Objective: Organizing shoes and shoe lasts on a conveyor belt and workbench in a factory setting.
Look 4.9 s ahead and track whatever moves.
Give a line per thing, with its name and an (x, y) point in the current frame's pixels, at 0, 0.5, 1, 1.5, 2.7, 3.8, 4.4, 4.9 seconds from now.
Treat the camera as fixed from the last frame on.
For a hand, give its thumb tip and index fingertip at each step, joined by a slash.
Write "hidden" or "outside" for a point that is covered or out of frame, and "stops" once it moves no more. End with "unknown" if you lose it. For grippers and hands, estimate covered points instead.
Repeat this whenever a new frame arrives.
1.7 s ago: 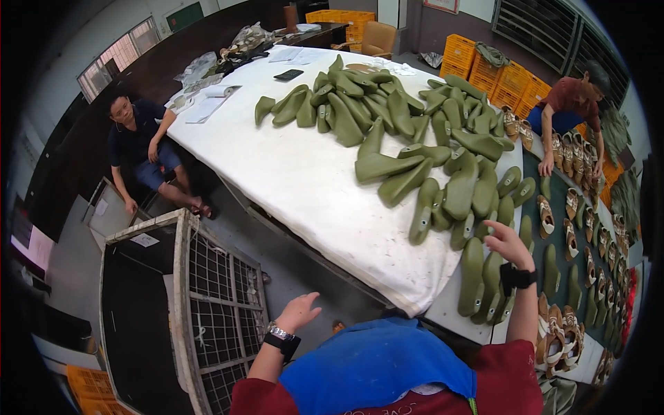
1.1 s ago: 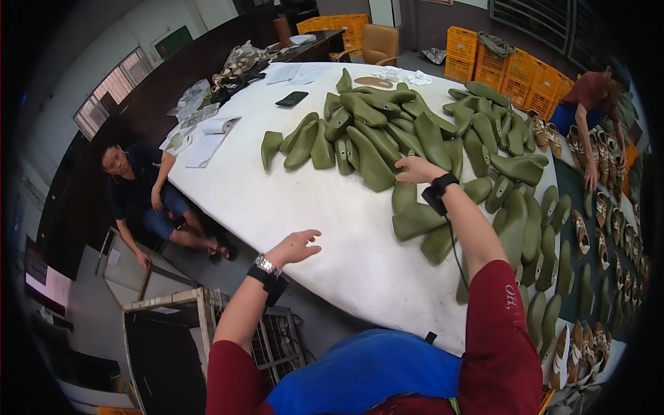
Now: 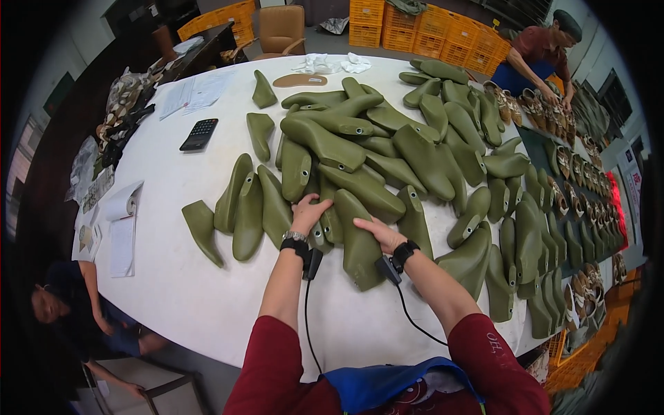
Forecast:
bunch of three green shoe lasts: (344, 228) (361, 305) (359, 296) (427, 281) (510, 252) (510, 252) hidden hidden
green shoe last: (365, 191) (365, 191) (365, 191) hidden (406, 257) (476, 137) hidden hidden
green shoe last: (327, 145) (327, 145) (327, 145) (327, 145) (327, 145) (363, 220) (481, 153) (460, 90)
green shoe last: (296, 168) (296, 168) (296, 168) (296, 168) (296, 168) (302, 184) (402, 153) (427, 97)
left hand: (331, 202)/(317, 196) (346, 315)/(336, 300) (327, 283)/(342, 286) (390, 278)/(406, 272) (401, 238)/(404, 231) (314, 206)/(295, 189) (387, 160)/(392, 157) (350, 165)/(344, 156)
right hand: (355, 219)/(350, 215) (398, 301)/(387, 300) (394, 291)/(371, 294) (472, 276)/(446, 272) (422, 270)/(422, 247) (376, 224)/(366, 237) (496, 166)/(474, 172) (438, 168)/(430, 168)

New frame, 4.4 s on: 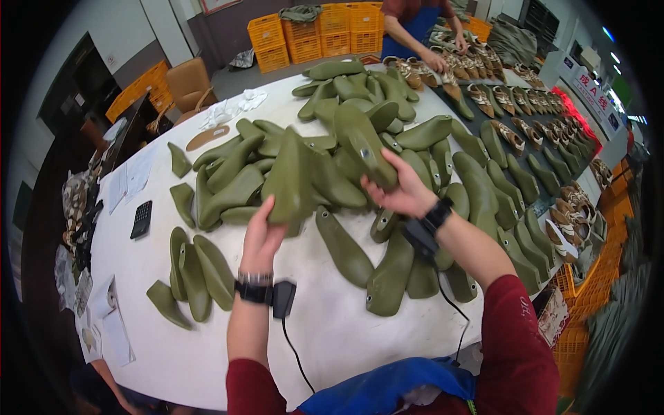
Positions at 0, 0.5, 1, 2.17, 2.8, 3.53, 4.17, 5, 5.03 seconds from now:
green shoe last: (365, 143) (324, 89) (324, 89) hidden hidden hidden hidden hidden hidden
green shoe last: (290, 178) (293, 113) (293, 113) hidden hidden hidden hidden hidden hidden
green shoe last: (215, 270) (215, 270) (218, 269) (337, 123) hidden hidden hidden hidden hidden
green shoe last: (247, 216) (247, 216) (254, 227) (493, 323) (447, 194) (435, 187) (435, 187) hidden hidden
green shoe last: (194, 281) (194, 281) (194, 281) (194, 281) (194, 281) (242, 275) (313, 279) (453, 187) (453, 187)
green shoe last: (178, 261) (178, 261) (178, 261) (178, 261) (178, 261) (178, 261) (175, 262) (224, 275) (232, 277)
left hand: (270, 195)/(279, 188) (253, 208)/(249, 200) (222, 261)/(199, 258) (299, 134)/(297, 138) (248, 308)/(241, 298) (252, 305)/(228, 283) (215, 264)/(192, 246) (216, 289)/(225, 287) (218, 294)/(236, 292)
right hand: (386, 149)/(364, 166) (330, 177)/(326, 179) (294, 240)/(270, 211) (503, 342)/(479, 332) (449, 229)/(465, 206) (350, 285)/(339, 264) (348, 298)/(336, 282) (344, 259)/(338, 254) (335, 281)/(330, 274)

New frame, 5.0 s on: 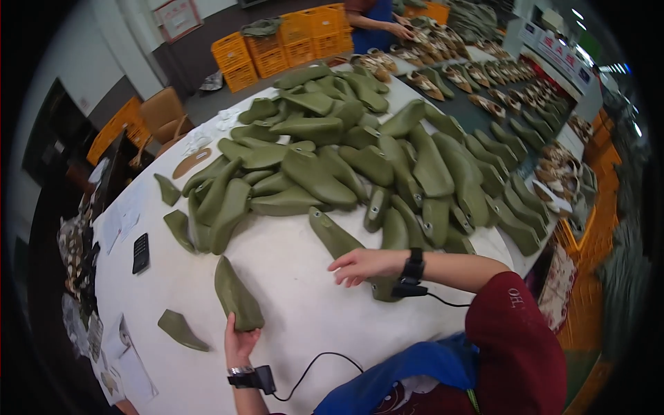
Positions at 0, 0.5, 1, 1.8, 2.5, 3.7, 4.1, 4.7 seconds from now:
green shoe last: (238, 295) (459, 207) (460, 164) (457, 170) (457, 170) hidden hidden hidden
green shoe last: (182, 330) (182, 330) (179, 322) (315, 317) (501, 175) (511, 185) hidden hidden
green shoe last: (319, 176) (319, 176) (319, 176) (319, 176) (319, 176) (369, 276) (508, 183) (488, 185)
left hand: (227, 313)/(243, 309) (351, 313)/(354, 299) (216, 336)/(196, 335) (294, 354)/(310, 332) (286, 277)/(289, 272) (331, 310)/(321, 291) (349, 263)/(346, 241) (277, 228)/(273, 208)
right hand: (337, 276)/(330, 271) (468, 198)/(451, 199) (471, 174)/(471, 161) (369, 287)/(345, 253) (517, 193)/(525, 190) (398, 263)/(379, 267) (517, 200)/(515, 195) (500, 201)/(508, 184)

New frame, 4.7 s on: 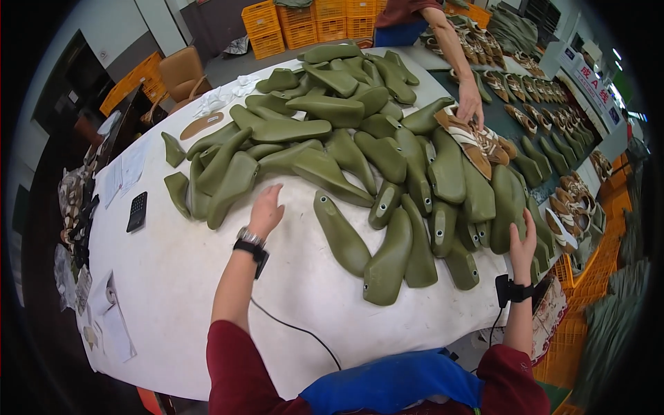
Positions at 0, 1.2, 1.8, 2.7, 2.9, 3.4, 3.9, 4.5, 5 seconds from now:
green shoe last: (330, 174) (331, 252) hidden hidden hidden hidden hidden hidden hidden
green shoe last: (232, 189) (232, 189) (243, 200) (292, 88) stops
green shoe last: (222, 161) (222, 161) (222, 161) (222, 161) (227, 172) (266, 217) (400, 250) (456, 258) (458, 264)
green shoe last: hidden hidden hidden hidden (245, 164) (245, 164) (245, 164) (245, 164) (257, 154)
left hand: (281, 206)/(280, 185) (313, 279)/(330, 267) (231, 238)/(218, 219) (263, 140)/(256, 134) (233, 201)/(210, 184) (282, 249)/(290, 238) (317, 319)/(318, 289) (246, 190)/(239, 180) (245, 184)/(235, 157)
right hand: (514, 226)/(525, 211) (385, 277)/(379, 266) (384, 154)/(380, 152) (408, 232)/(402, 228) (435, 257)/(430, 251) (367, 272)/(357, 254) (412, 272)/(404, 259) (459, 293)/(471, 274) (455, 300)/(470, 285)

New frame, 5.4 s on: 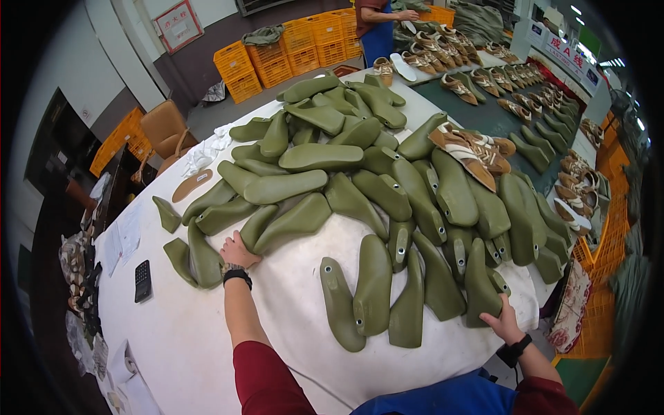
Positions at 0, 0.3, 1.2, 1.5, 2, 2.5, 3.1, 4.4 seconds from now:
green shoe last: (480, 283) (477, 280) (469, 262) (470, 277) (481, 298) stops
green shoe last: (256, 227) (253, 276) (444, 267) (431, 280) (439, 290) stops
green shoe last: (322, 157) (322, 157) (322, 157) (322, 157) (322, 157) (322, 157) (304, 172) (289, 146)
left hand: (257, 261)/(237, 233) (260, 302)/(239, 286) (441, 291)/(404, 274) (423, 305)/(387, 293) (435, 319)/(401, 299) (428, 334)/(399, 313) (418, 345)/(410, 335) (351, 294)/(322, 278)
right hand: (481, 317)/(495, 298) (478, 312)/(492, 293) (470, 286)/(480, 257) (471, 297)/(482, 269) (507, 288)/(514, 260) (562, 74)/(557, 62) (337, 173)/(320, 151) (498, 237)/(480, 229)

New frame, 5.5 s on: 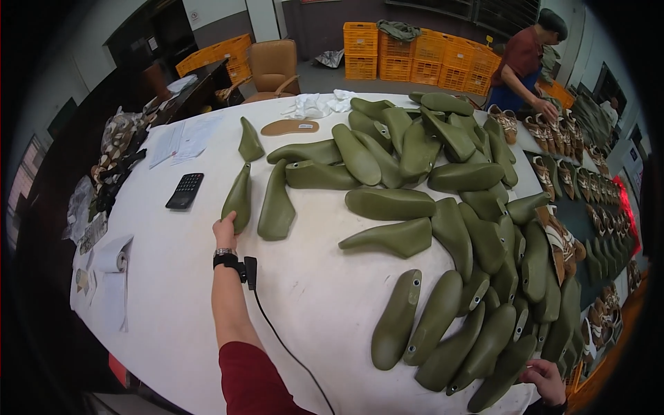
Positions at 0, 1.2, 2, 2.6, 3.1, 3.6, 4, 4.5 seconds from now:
green shoe last: hidden (598, 266) (598, 266) (598, 266) (598, 261) (589, 260) (590, 262) (611, 270)
left hand: (233, 212)/(233, 214) (553, 318)/(552, 307) (545, 396)/(555, 381) (554, 373)/(567, 357) (551, 362)/(551, 358) (548, 364)/(549, 361) (547, 365)/(548, 362) (550, 359)/(551, 356)
right hand: (529, 373)/(528, 366) outside (558, 414)/(560, 406) (612, 326)/(609, 320) (595, 270)/(595, 267) (582, 270)/(581, 263) (581, 271)/(580, 266) (603, 335)/(606, 325)

